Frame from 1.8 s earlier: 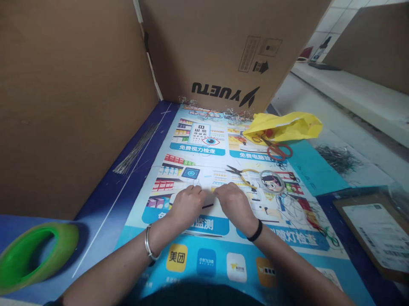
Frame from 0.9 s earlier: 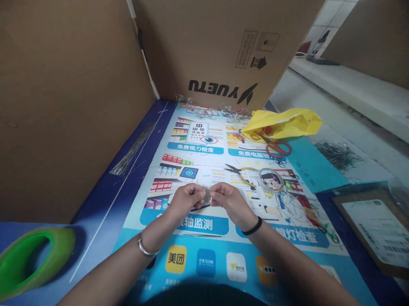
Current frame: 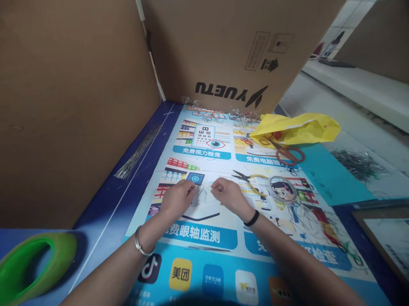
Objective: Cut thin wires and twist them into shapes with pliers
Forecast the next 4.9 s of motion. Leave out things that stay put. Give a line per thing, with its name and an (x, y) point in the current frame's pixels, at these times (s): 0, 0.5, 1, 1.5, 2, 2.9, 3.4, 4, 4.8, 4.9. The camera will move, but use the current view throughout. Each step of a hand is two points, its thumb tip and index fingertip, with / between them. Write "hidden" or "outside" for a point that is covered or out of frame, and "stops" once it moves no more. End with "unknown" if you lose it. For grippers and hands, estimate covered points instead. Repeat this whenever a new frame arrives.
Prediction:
left hand: (193, 191)/(195, 190) (193, 192)/(191, 199) (192, 194)/(193, 198) (191, 190)/(193, 195) (190, 190)/(193, 194) (199, 188)/(204, 185) (197, 189)/(202, 189) (196, 191)/(200, 192) (197, 194)/(197, 196) (197, 194)/(197, 196)
right hand: (214, 191)/(212, 190) (210, 190)/(208, 192) (215, 188)/(212, 189) (214, 189)/(210, 191) (210, 197)/(214, 198) (215, 199)/(215, 199) (216, 199)/(216, 198) (216, 198)/(215, 197) (218, 202)/(217, 205) (218, 205)/(216, 206)

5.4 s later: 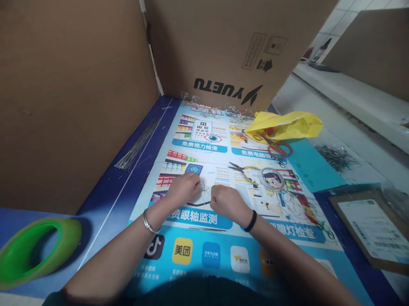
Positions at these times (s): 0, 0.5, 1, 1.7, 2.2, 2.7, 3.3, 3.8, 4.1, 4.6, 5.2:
thin silver wire: hidden hidden hidden (210, 225) (210, 229) (214, 206) (214, 199) (213, 174) stops
left hand: (197, 183)/(197, 186) (197, 183)/(196, 184) (196, 183)/(195, 185) (197, 201)/(199, 204) (190, 211)/(189, 218) (207, 205)/(206, 210) (207, 200)/(210, 203) (207, 178)/(207, 181) (207, 179)/(206, 181) (206, 175)/(210, 176) (212, 174)/(211, 175)
right hand: (217, 197)/(215, 198) (213, 195)/(212, 198) (214, 207)/(215, 211) (226, 234)/(222, 237) (229, 233)/(228, 235) (227, 211)/(227, 216) (219, 202)/(221, 207) (219, 180)/(216, 181) (217, 179)/(215, 182) (213, 179)/(212, 179) (215, 176)/(216, 176)

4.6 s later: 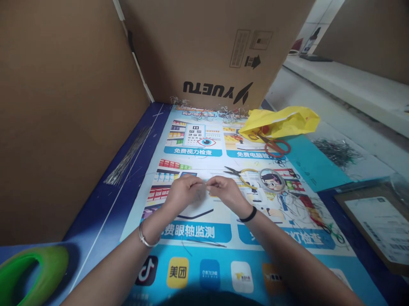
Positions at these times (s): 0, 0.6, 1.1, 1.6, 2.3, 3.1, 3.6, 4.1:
thin silver wire: (206, 185) (205, 185) (203, 186) (198, 185) (199, 184) (197, 185) hidden hidden
left hand: (199, 184)/(204, 185) (205, 183)/(204, 184) (204, 184)/(203, 184) (197, 182)/(197, 180) (200, 183)/(198, 181) (196, 186)/(196, 187) (182, 231)/(185, 236) (178, 259)/(179, 257)
right hand: (207, 188)/(206, 188) (208, 186)/(209, 186) (206, 187)/(207, 188) (210, 241)/(214, 241) (214, 250)/(212, 254) (229, 239)/(224, 237) (224, 232)/(218, 232) (216, 249)/(213, 247)

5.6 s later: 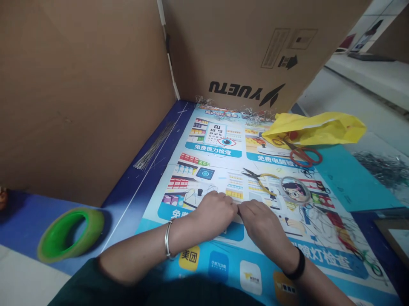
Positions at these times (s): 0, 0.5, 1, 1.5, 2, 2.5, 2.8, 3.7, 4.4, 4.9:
thin silver wire: (238, 207) (239, 204) (238, 203) (239, 204) (225, 192) (206, 187) (213, 187) (210, 184) (230, 203) (230, 203)
left hand: (229, 212)/(229, 216) (229, 212)/(230, 214) (229, 206)/(232, 208) (239, 202)/(235, 202) (219, 193)/(224, 196) (197, 184)/(196, 187) (211, 186)/(208, 187) (206, 179)/(205, 184) (228, 201)/(227, 203) (236, 202)/(232, 200)
right hand: (242, 212)/(239, 216) (244, 211)/(238, 214) (242, 206)/(238, 209) (241, 202)/(241, 204) (237, 205)/(235, 207) (230, 211)/(231, 216) (230, 212)/(230, 216) (230, 213)/(229, 217) (228, 207)/(230, 213) (230, 207)/(232, 211)

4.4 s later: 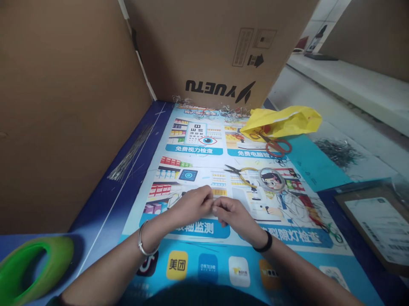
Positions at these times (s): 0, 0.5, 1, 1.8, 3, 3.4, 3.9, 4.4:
thin silver wire: (213, 203) (213, 203) (143, 188) (126, 203) (168, 202) hidden hidden hidden
thin silver wire: hidden hidden (196, 241) (196, 241) (196, 241) (214, 219) (209, 213) (206, 203)
left hand: (211, 201)/(210, 204) (218, 201)/(215, 200) (142, 188)/(141, 187) (125, 205)/(124, 204) (161, 206)/(165, 203) (204, 211)/(206, 213) (208, 219)/(209, 219) (206, 211)/(207, 210)
right hand: (212, 207)/(215, 212) (213, 207)/(217, 210) (214, 246)/(213, 242) (228, 226)/(227, 231) (224, 231)/(224, 235) (226, 226)/(225, 226) (228, 218)/(220, 224) (226, 210)/(220, 215)

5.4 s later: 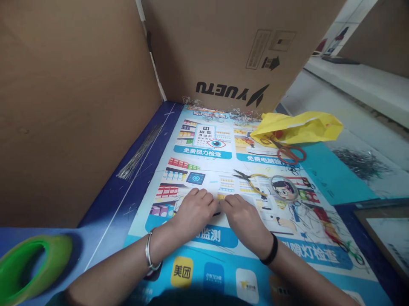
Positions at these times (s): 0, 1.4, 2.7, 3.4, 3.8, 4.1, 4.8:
thin silver wire: (221, 202) (217, 201) (216, 202) (213, 204) stops
left hand: (211, 206)/(211, 208) (210, 201)/(212, 205) (177, 183)/(180, 188) (179, 193)/(180, 196) (178, 192)/(180, 195) (179, 191)/(181, 195) (181, 189)/(179, 194)
right hand: (226, 206)/(223, 211) (220, 205)/(220, 206) (218, 202)/(218, 204) (216, 206)/(215, 207) stops

